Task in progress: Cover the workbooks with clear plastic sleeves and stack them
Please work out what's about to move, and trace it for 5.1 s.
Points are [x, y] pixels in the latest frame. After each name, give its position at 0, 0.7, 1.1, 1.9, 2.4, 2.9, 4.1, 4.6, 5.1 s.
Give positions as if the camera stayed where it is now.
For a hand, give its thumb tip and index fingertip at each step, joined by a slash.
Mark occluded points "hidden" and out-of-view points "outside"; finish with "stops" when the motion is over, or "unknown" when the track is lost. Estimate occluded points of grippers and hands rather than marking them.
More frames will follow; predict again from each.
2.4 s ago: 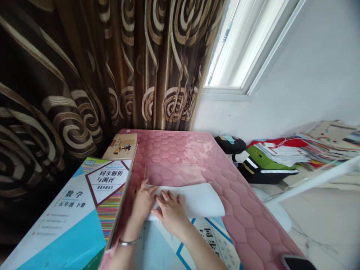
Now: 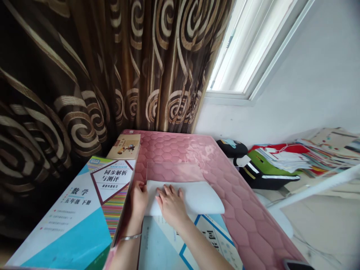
left hand: [144, 186]/[144, 186] [145, 187]/[146, 185] [144, 189]/[149, 184] [182, 192]/[181, 186] [186, 189]/[182, 181] [188, 187]/[183, 177] [187, 188]/[183, 179] [187, 187]/[182, 176] [186, 187]/[184, 179]
right hand: [158, 197]/[157, 190] [157, 196]/[156, 189] [197, 188]/[194, 184] [208, 186]/[204, 183] [206, 187]/[203, 184] [209, 188]/[205, 184] [209, 188]/[205, 185] [210, 190]/[207, 185] [211, 191]/[208, 188]

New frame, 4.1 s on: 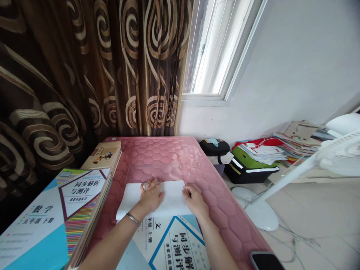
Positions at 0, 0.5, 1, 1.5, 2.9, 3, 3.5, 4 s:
left hand: [163, 192]/[161, 183] [163, 192]/[160, 180] [162, 192]/[162, 183] [163, 192]/[162, 182] [162, 187]/[163, 178] [161, 187]/[161, 178] [136, 187]/[135, 180] [124, 186]/[131, 180]

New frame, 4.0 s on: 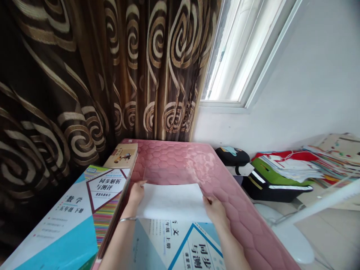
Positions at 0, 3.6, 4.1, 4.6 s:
left hand: [142, 187]/[147, 181] [144, 182]/[143, 188] [145, 186]/[143, 192] [145, 188]/[143, 194]
right hand: [205, 197]/[203, 199] [200, 185]/[200, 190] unknown

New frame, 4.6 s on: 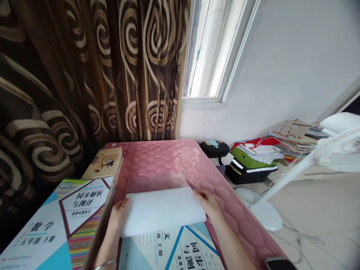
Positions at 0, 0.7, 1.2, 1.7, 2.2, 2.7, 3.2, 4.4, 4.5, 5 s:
left hand: [131, 196]/[130, 203] [130, 198]/[130, 207] [126, 203]/[127, 213] [126, 201]/[126, 210] [126, 203]/[126, 211] [128, 204]/[125, 215] [127, 203]/[126, 213] stops

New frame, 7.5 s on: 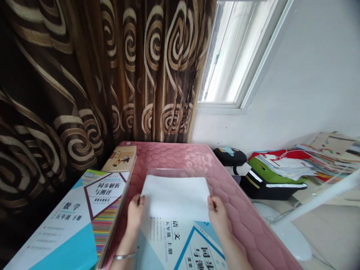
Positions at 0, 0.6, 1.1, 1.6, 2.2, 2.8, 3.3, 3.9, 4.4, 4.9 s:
light blue Chinese workbook: [175, 223] [176, 231] [179, 243] [179, 241] [176, 241] stops
clear plastic sleeve: [175, 187] [175, 191] [178, 201] [179, 200] [173, 201] [172, 204] [173, 203] stops
left hand: [143, 195]/[145, 199] [139, 205]/[138, 215] [139, 217]/[136, 227] [139, 215]/[137, 225] [140, 214]/[136, 226] [140, 214]/[137, 225] [140, 215]/[138, 226] [139, 214]/[139, 224] [138, 214]/[140, 224] [138, 211]/[141, 218]
right hand: [209, 198]/[209, 204] [212, 208]/[213, 215] [217, 224]/[219, 233] [217, 222]/[217, 230] [212, 213]/[211, 219] [211, 211]/[211, 220] [212, 212]/[212, 220] stops

